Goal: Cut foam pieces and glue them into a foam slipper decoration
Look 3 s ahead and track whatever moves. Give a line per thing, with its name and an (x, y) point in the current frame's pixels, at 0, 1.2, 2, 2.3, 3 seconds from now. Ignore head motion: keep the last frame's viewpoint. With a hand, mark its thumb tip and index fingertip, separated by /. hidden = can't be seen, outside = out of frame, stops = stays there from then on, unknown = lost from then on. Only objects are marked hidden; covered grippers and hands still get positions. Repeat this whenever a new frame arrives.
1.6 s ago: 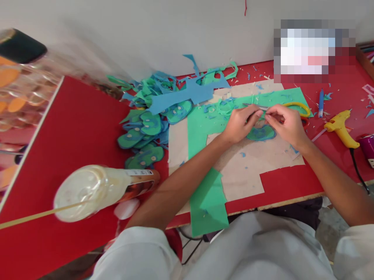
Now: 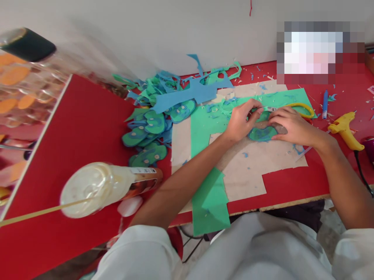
small green foam strip: (262, 110) (268, 117) (254, 102) (255, 105) (249, 101)
green and blue foam slipper sole: (263, 134) (276, 115) (259, 129) (258, 133) (257, 134)
left hand: (263, 109)/(261, 112) (267, 118)/(265, 119) (254, 97)/(250, 105) (256, 99)/(250, 109) (247, 93)/(242, 103)
right hand: (267, 139)/(267, 128) (271, 110)/(271, 112) (263, 123)/(264, 120) (265, 127)/(263, 129) (266, 132)/(253, 132)

